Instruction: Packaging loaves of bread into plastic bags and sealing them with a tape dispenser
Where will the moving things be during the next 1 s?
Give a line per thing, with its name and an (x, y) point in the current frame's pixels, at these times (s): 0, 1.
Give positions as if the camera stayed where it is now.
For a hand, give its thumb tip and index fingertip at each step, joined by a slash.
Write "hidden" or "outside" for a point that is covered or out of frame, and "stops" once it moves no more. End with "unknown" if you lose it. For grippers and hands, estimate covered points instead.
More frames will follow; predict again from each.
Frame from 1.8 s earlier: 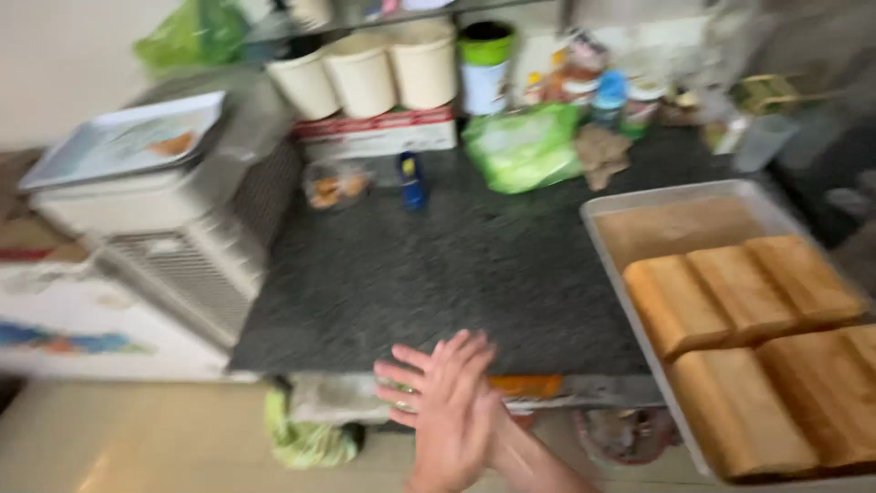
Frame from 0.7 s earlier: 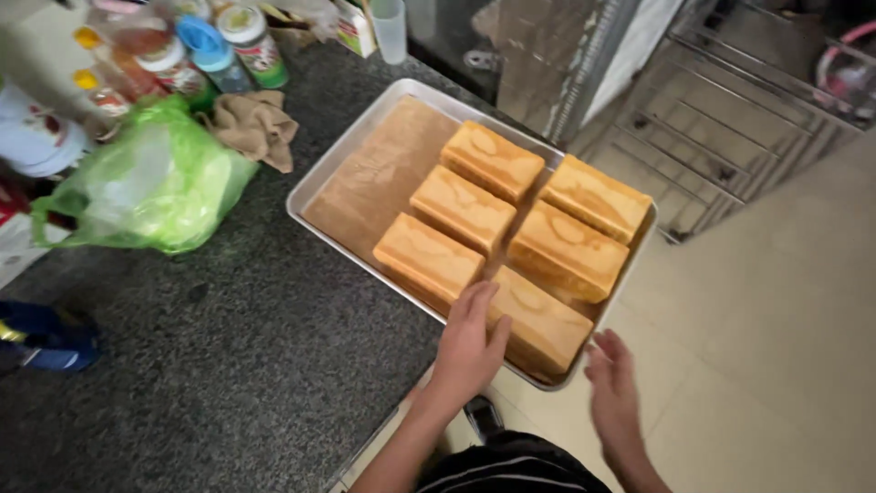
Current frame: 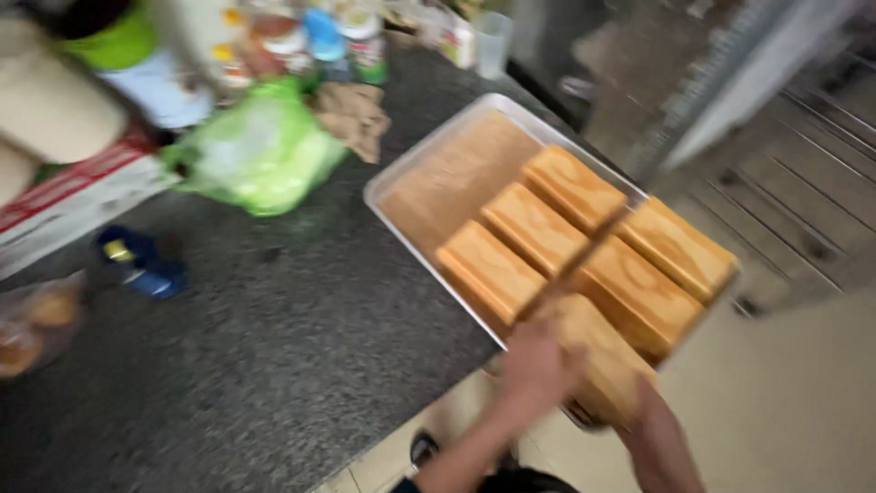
golden bread loaf: (597, 359) (310, 344)
left hand: (586, 346)/(561, 328) (246, 376)/(252, 372)
right hand: (637, 375)/(613, 358) (322, 306)/(332, 304)

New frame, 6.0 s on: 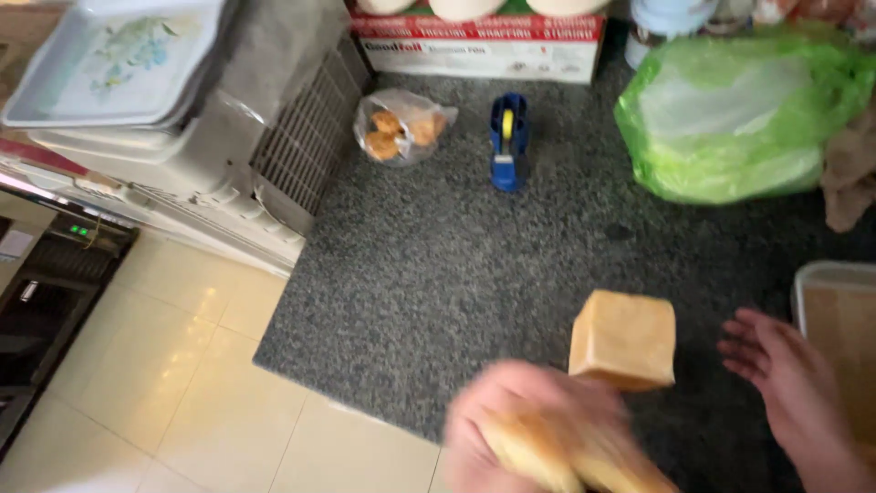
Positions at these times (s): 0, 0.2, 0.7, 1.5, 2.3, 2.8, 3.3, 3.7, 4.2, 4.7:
scrap of bread crust: (568, 452) (309, 215) (130, 96) hidden hidden hidden hidden hidden hidden hidden
brown cloth: (851, 171) (851, 171) (851, 171) (851, 171) (809, 171) outside (856, 215) outside outside outside
clear plastic bag: hidden hidden hidden hidden hidden hidden hidden hidden (722, 118) (820, 41)
left hand: (638, 421)/(614, 375) (301, 241)/(298, 248) (159, 109)/(127, 106) (568, 151)/(575, 161) (827, 172)/(813, 170) outside (856, 219)/(852, 220) (676, 131)/(676, 123) (688, 124)/(686, 127) outside
right hand: (762, 324)/(742, 317) (760, 319)/(742, 313) (759, 275)/(744, 281) (746, 282)/(731, 265) outside outside outside/(867, 200) outside (857, 233)/(835, 221) outside/(835, 203)

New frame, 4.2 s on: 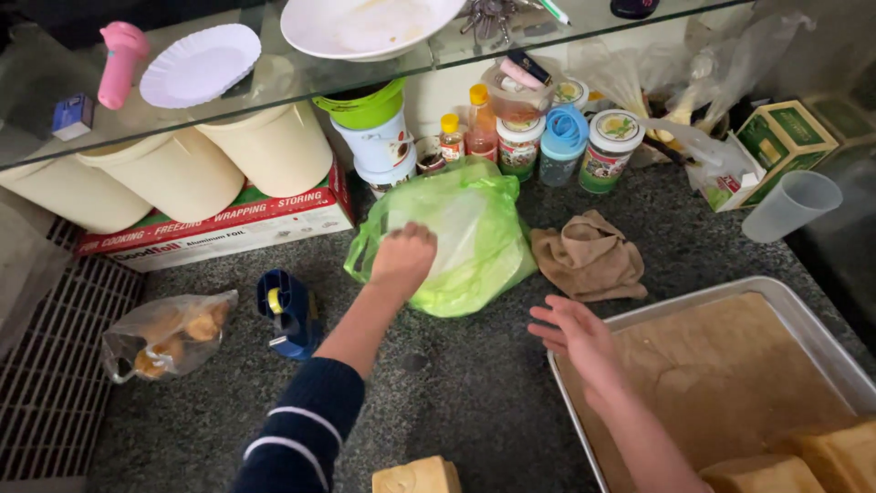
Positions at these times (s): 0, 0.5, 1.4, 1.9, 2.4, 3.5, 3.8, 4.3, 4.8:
clear plastic bag: (445, 236) (434, 203) outside outside outside outside outside outside outside
left hand: (422, 248)/(423, 250) (396, 174)/(383, 182) outside outside outside outside outside outside outside
right hand: (556, 309)/(545, 298) (538, 314)/(519, 304) outside outside outside outside outside outside (472, 490)/outside

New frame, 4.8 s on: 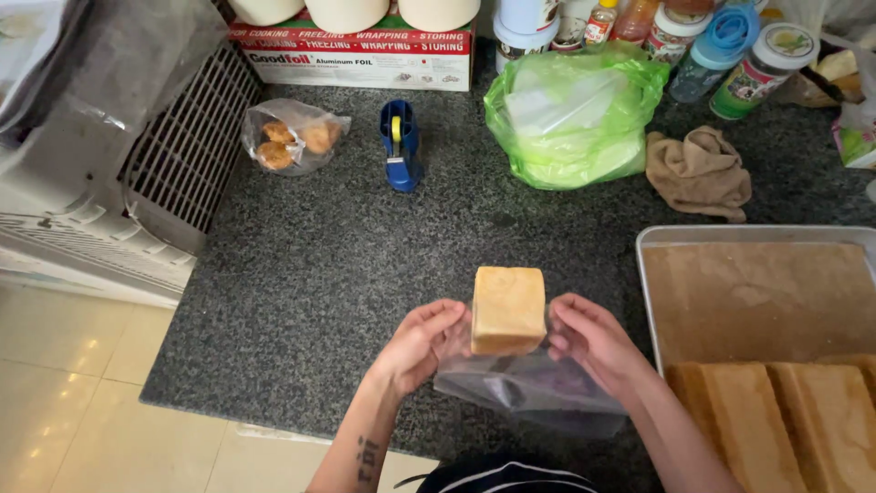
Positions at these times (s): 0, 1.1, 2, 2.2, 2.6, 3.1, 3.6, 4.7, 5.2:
clear plastic bag: (527, 377) (513, 317) (523, 266) (517, 282) (516, 301) (511, 300) (511, 303) stops
left hand: (465, 304)/(468, 311) (436, 310)/(464, 329) (445, 301)/(478, 279) (462, 321)/(470, 291) (461, 321)/(469, 294) (460, 322)/(454, 289) (462, 270)/(469, 262) (456, 322)/(467, 294) (463, 323)/(472, 297)
right hand: (558, 307)/(556, 315) (534, 283)/(529, 285) (599, 302)/(552, 275) (578, 311)/(536, 287) (571, 309)/(534, 294) (590, 334)/(568, 281) (604, 275)/(582, 270) (571, 302)/(526, 286) (553, 299)/(525, 295)

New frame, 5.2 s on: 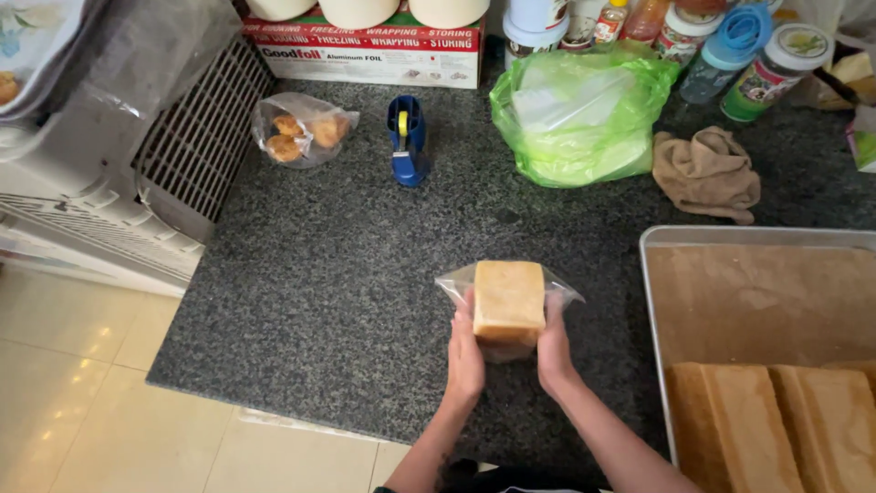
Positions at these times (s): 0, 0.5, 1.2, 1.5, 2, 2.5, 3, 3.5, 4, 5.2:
golden bread loaf: (509, 303) (466, 355) (378, 474) (442, 394) (502, 270) stops
brown cloth: (706, 174) (706, 174) (706, 174) (706, 174) (706, 174) (706, 174) (706, 174) (706, 174) (706, 174) (698, 157)
clear plastic bag: (509, 303) (463, 355) outside (428, 402) (488, 258) (493, 260) (494, 254) (510, 253) stops
blue tape dispenser: (407, 141) (407, 141) (407, 141) (407, 141) (407, 141) (407, 141) (407, 141) (407, 141) (406, 132) (384, 235)
left hand: (462, 315)/(472, 291) (401, 382)/(405, 368) (363, 390)/(366, 378) (343, 323)/(357, 317) (433, 268)/(431, 267) (453, 227)/(427, 218) (456, 219)/(443, 229) (410, 194)/(411, 214) (425, 170)/(388, 154) (410, 323)/(394, 300)
right hand: (552, 295)/(525, 291) (504, 334)/(478, 325) (390, 384)/(379, 367) (445, 290)/(438, 298) (549, 252)/(550, 253) (550, 216)/(556, 200) (542, 225)/(534, 205) (581, 222)/(572, 203) (620, 266)/(612, 258) (690, 176)/(739, 137)

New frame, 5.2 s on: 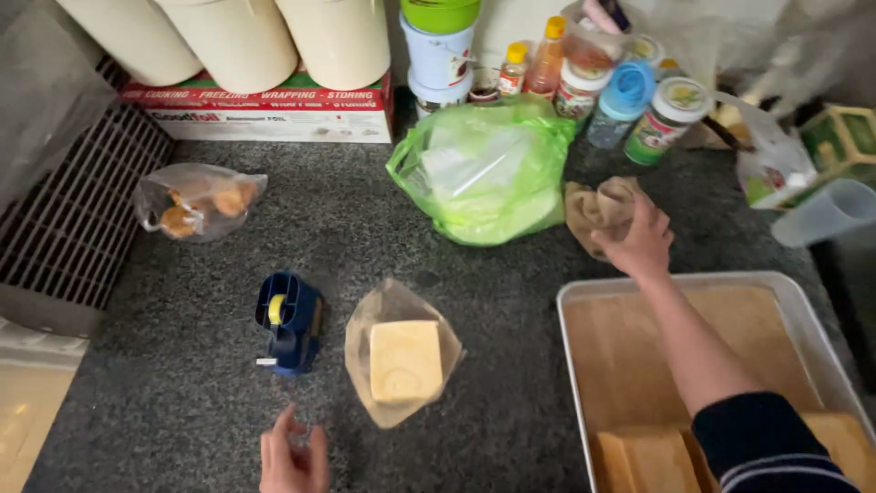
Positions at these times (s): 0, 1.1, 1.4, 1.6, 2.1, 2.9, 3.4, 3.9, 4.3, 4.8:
brown cloth: (602, 214) (404, 490) outside outside (180, 466) (153, 488) stops
clear plastic bag: (401, 353) (401, 353) (401, 353) (401, 353) (401, 353) (401, 350) (398, 344) (421, 328) (416, 325) (414, 321)
left hand: (314, 430)/(293, 407) outside outside outside (153, 466)/(160, 464) (360, 347)/(326, 305) (329, 337)/(322, 292) (405, 389)/(357, 360) (397, 364)/(366, 357) (413, 384)/(395, 369)
right hand: (594, 235)/(635, 195) (420, 490)/(409, 454) outside/(165, 482) outside/(147, 485) outside/(337, 465) (423, 323)/(455, 282) (438, 330)/(437, 287) (423, 377)/(469, 313) (423, 355)/(461, 329) (433, 349)/(450, 341)

